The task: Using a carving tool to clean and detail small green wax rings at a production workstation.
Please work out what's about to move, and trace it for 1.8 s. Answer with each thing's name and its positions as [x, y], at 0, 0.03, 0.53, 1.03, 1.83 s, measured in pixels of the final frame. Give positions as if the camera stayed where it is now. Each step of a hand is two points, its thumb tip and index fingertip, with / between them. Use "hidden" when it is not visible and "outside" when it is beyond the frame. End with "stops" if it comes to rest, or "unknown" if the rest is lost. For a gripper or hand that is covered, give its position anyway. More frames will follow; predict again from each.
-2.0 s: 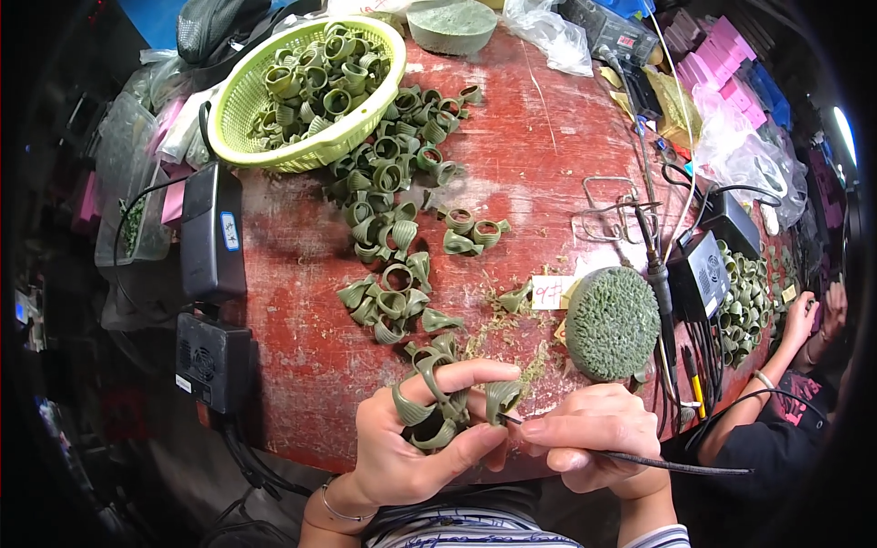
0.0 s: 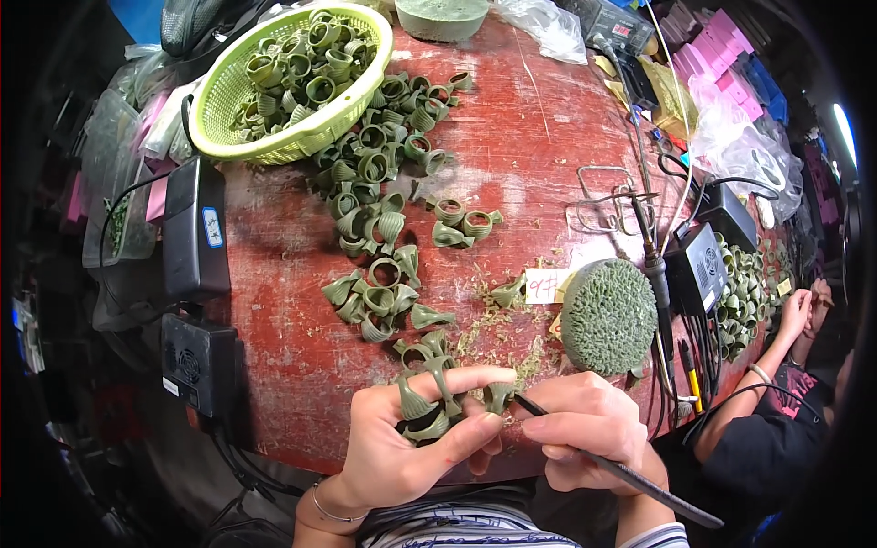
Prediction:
long black carving tool: [617, 469] [617, 471] [647, 441] [656, 441] [667, 426]
bunch of green wax rings: [426, 404] [426, 404] [423, 405] [423, 401] [408, 404]
left hand: [490, 418]/[500, 369] [489, 417]/[499, 369] [491, 415]/[500, 364] [499, 412]/[498, 355] [473, 397]/[482, 371]
right hand: [525, 440]/[534, 411] [525, 443]/[532, 412] [554, 432]/[553, 412] [555, 437]/[560, 412] [564, 437]/[573, 393]

